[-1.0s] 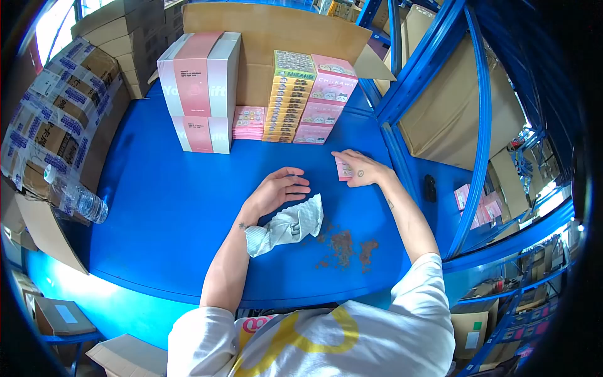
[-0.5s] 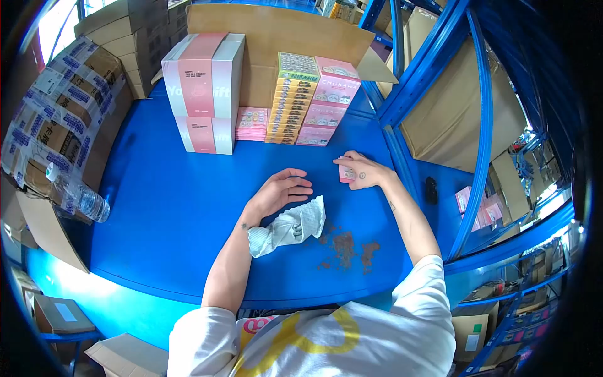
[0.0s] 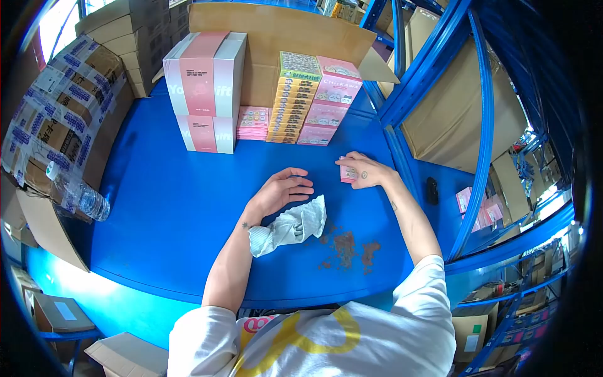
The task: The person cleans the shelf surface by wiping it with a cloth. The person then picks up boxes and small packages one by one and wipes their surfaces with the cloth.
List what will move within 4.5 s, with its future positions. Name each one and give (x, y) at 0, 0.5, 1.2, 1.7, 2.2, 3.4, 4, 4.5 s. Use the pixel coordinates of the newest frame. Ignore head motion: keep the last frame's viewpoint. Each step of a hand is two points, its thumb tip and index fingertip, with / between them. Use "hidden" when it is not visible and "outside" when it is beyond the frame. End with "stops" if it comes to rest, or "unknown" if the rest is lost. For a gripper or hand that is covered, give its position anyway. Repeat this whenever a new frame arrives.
white cloth: (288, 228) (288, 228) (288, 228) (289, 238) (282, 185) (296, 179) (290, 180) (281, 200)
small pink packet: (253, 116) (253, 116) (254, 116) (304, 156) (328, 160) (276, 180) (277, 178) (299, 172)
right hand: (357, 187)/(338, 162) (333, 170)/(323, 145) (248, 131)/(248, 119) (308, 150)/(308, 143) (339, 158)/(335, 150) (275, 194)/(275, 171) (274, 194)/(281, 169) (298, 179)/(301, 162)

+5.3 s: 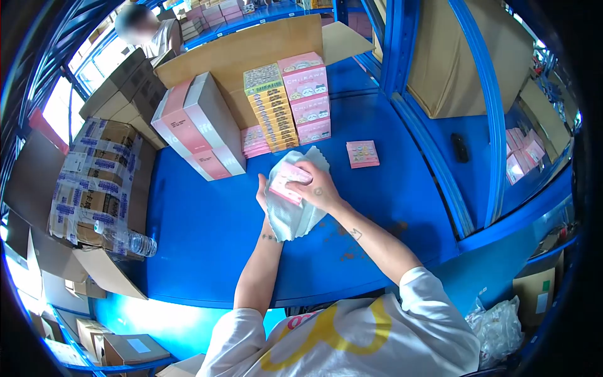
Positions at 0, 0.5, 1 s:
white cloth: (295, 203) (296, 202) (304, 193)
small pink packet: (289, 182) (286, 187) (359, 153)
left hand: (258, 175)/(288, 167) (259, 173)/(290, 165) (271, 169)/(301, 164)
right hand: (287, 187)/(288, 173) (286, 204)/(286, 181) (366, 167)/(355, 139)

